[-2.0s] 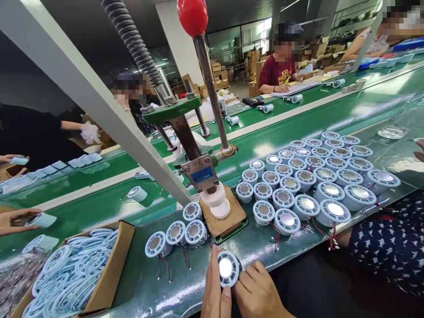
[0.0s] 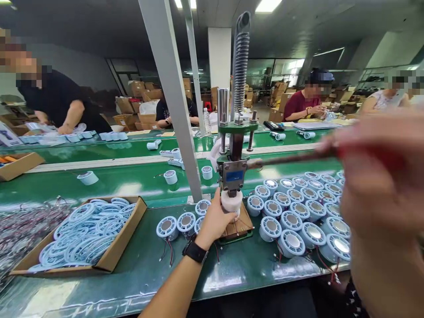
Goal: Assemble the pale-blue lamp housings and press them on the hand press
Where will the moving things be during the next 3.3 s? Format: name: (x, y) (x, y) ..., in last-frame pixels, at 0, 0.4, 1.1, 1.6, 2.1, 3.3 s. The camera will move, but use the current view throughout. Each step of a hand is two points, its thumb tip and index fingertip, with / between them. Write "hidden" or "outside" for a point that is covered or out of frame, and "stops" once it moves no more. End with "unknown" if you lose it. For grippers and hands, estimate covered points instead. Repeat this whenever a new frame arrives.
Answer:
press lever with red knob: (378, 159) (269, 67) stops
pale-blue lamp housing: (231, 211) (234, 221) (240, 255) (239, 259) hidden hidden
pale-blue lamp housing: (200, 225) (200, 225) (205, 229) (214, 271) (214, 270) (231, 275)
left hand: (237, 215)/(230, 192) (239, 235)/(231, 209) (206, 240)/(210, 222) (207, 281)/(208, 257) (186, 233)/(186, 214) (148, 269)/(163, 256)
right hand: (342, 155)/(318, 153) (264, 57)/(250, 66) (246, 268)/(243, 239) (242, 270)/(239, 246) (216, 290)/(204, 253) (230, 279)/(219, 256)

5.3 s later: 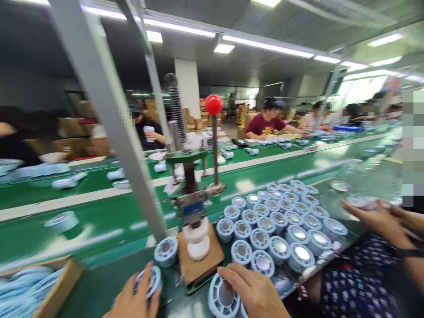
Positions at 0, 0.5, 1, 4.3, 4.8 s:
pale-blue lamp housing: (224, 296) (331, 186) (328, 200) hidden hidden
pale-blue lamp housing: (166, 251) (166, 251) (166, 251) (166, 251) (162, 262)
right hand: (222, 317)/(221, 271) (323, 186)/(335, 186) (319, 196)/(329, 199) unknown

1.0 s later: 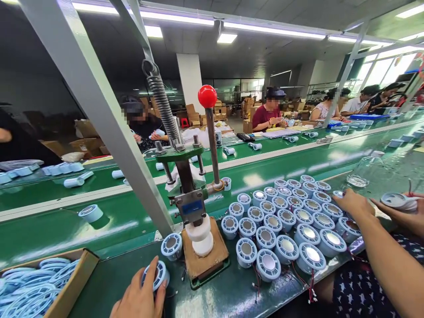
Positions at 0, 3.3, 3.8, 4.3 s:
pale-blue lamp housing: (172, 246) (172, 246) (164, 259) (165, 267)
pale-blue lamp housing: hidden hidden (237, 178) outside

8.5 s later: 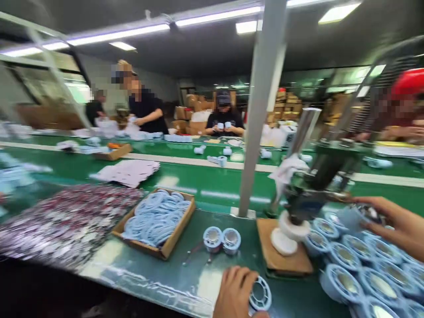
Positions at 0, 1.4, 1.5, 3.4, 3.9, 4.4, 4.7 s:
press lever with red knob: (411, 84) (411, 84) (411, 84) hidden hidden (409, 76) (409, 76)
pale-blue lamp housing: (354, 216) (276, 293) (277, 294) (290, 240) (290, 240) (287, 235) (290, 238)
pale-blue slotted ring cover: (260, 293) (283, 289) (284, 290) hidden hidden hidden hidden
left hand: outside/(263, 281) (275, 305)/(283, 264) (276, 307)/(283, 266) (272, 242)/(268, 217) (266, 249)/(258, 218) unknown
right hand: (356, 222)/(352, 205) outside/(285, 269) outside/(290, 270) unknown

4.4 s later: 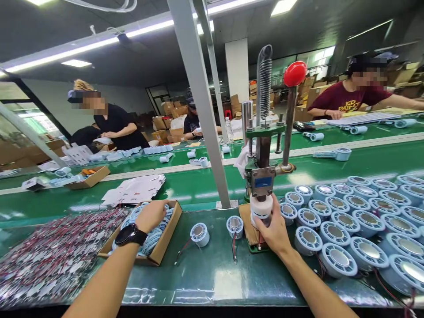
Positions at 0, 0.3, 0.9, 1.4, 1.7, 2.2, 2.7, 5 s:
pale-blue lamp housing: (235, 226) (235, 226) (245, 249) (254, 268) (258, 269) (257, 269) (256, 265) (259, 224)
pale-blue lamp housing: (260, 216) (262, 218) (215, 210) (218, 214) stops
pale-blue slotted ring cover: hidden hidden (215, 264) (221, 265) (257, 267) (257, 267) (256, 263) hidden
right hand: (258, 215)/(274, 193) (254, 223)/(268, 205) (219, 223)/(215, 208) (255, 278)/(247, 256) (260, 281)/(261, 255) (269, 282)/(268, 264) (272, 276)/(266, 285) (264, 216)/(284, 189)

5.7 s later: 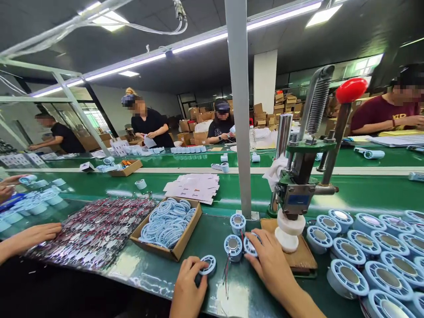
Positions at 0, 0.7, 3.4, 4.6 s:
press lever with red knob: (351, 90) (351, 90) (403, 90) (337, 84)
pale-blue lamp housing: (251, 245) (253, 234) (253, 234) (247, 231)
pale-blue lamp housing: (233, 246) (264, 301) (286, 234) (295, 282)
pale-blue slotted ring cover: (207, 265) (212, 279) hidden hidden
left hand: (203, 279)/(210, 274) (217, 290)/(206, 251) (294, 243)/(286, 220) (244, 233)/(243, 223)
right hand: (253, 255)/(247, 240) (270, 313)/(261, 306) (383, 80)/(353, 77) (309, 277)/(279, 261)

